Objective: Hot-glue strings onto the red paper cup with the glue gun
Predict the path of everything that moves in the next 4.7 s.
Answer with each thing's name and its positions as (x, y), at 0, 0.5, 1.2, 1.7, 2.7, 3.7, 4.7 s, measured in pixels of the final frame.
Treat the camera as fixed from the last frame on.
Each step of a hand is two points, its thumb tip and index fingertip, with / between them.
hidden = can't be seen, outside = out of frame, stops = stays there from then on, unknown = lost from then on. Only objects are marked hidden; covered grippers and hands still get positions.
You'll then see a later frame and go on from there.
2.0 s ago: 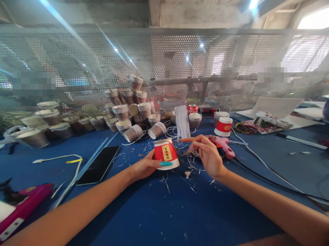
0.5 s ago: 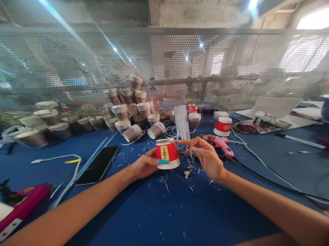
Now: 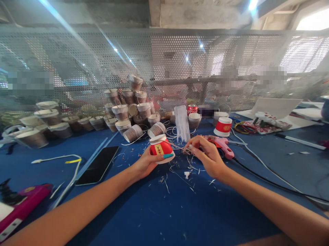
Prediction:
pink hot glue gun: (221, 144) (215, 140) (206, 127) (195, 137) stops
right hand: (192, 148)/(194, 152) (212, 144)/(226, 141) (196, 135)/(208, 134) (189, 147)/(200, 143) (193, 146)/(202, 142) (192, 145)/(203, 143) (190, 147)/(202, 143)

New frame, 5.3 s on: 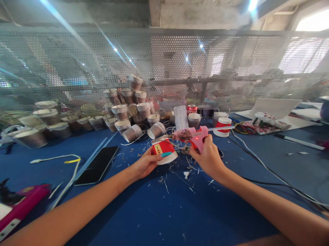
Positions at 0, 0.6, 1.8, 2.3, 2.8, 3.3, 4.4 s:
pink hot glue gun: (196, 136) (196, 136) (213, 134) (223, 144) stops
left hand: (164, 158)/(167, 143) (162, 159)/(167, 143) (162, 158)/(170, 144) (163, 157)/(167, 145) (164, 159)/(170, 145) (164, 160)/(170, 144) (165, 165)/(173, 147)
right hand: (193, 147)/(202, 143) (194, 147)/(203, 143) (212, 138)/(215, 139) (194, 146)/(188, 140) (189, 151)/(184, 150) (186, 161)/(181, 160) (190, 152)/(188, 156)

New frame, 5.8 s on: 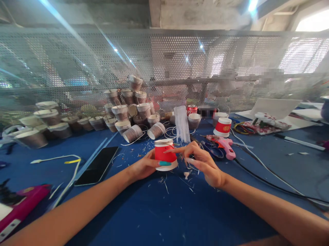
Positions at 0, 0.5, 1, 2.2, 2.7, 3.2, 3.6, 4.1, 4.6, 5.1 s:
pink hot glue gun: (224, 144) (224, 144) (224, 144) (224, 144) (213, 139) (203, 138) (193, 137) (190, 140) stops
left hand: (161, 165)/(173, 148) (163, 167)/(173, 149) (160, 165)/(173, 151) (162, 163)/(172, 149) (164, 159)/(166, 144) (164, 157)/(167, 145) (165, 159)/(168, 145) (167, 160)/(169, 146) (168, 160)/(169, 146) (169, 161)/(171, 147)
right hand: (190, 161)/(190, 165) (190, 154)/(188, 156) (196, 152)/(194, 156) (197, 150)/(195, 155) (207, 143)/(217, 137) unknown

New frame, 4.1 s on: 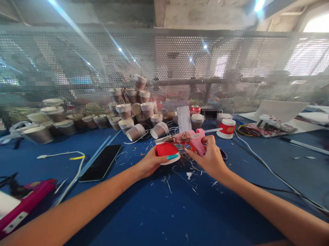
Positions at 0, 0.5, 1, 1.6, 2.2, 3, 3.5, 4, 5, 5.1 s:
left hand: (171, 159)/(173, 146) (173, 159)/(173, 146) (173, 160)/(174, 146) (170, 161)/(175, 147) (169, 162)/(173, 149) (164, 163)/(173, 150) (162, 164)/(174, 151) (163, 163)/(173, 152) (170, 163)/(174, 150) (171, 162)/(174, 149)

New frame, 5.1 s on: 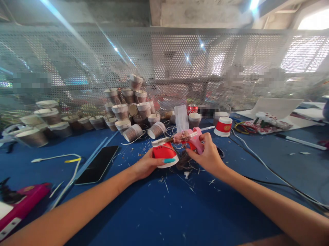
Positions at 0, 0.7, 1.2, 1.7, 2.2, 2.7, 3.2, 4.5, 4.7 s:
pink hot glue gun: (192, 139) (192, 138) (194, 137) (195, 138) (209, 137) (217, 142) stops
right hand: (188, 148)/(199, 142) (189, 148)/(199, 142) (192, 146)/(202, 142) (192, 145)/(201, 141) (208, 140)/(215, 134) (183, 167)/(176, 163) (195, 148)/(192, 147) (187, 164)/(183, 165) (185, 166)/(181, 163)

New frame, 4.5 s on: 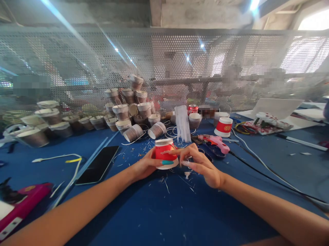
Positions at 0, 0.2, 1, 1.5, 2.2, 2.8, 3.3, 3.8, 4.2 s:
red paper cup with gold label: (166, 154) (165, 154) (165, 151) (173, 153) (163, 143) (161, 146) (165, 150) stops
pink hot glue gun: (217, 143) (217, 143) (217, 143) (217, 143) (210, 139) (212, 125) (193, 137) stops
brown twine string: (186, 159) (185, 159) (187, 158) (183, 152) stops
left hand: (165, 164)/(173, 147) (167, 166)/(174, 149) (169, 161)/(172, 145) (171, 161)/(167, 142) (161, 152)/(163, 141) (161, 155)/(166, 143) (167, 159)/(168, 144) stops
right hand: (187, 164)/(184, 166) (185, 166)/(182, 163) (187, 161)/(185, 164) (204, 136)/(207, 138) (207, 142)/(218, 136) (205, 131)/(213, 132) (189, 148)/(198, 146) stops

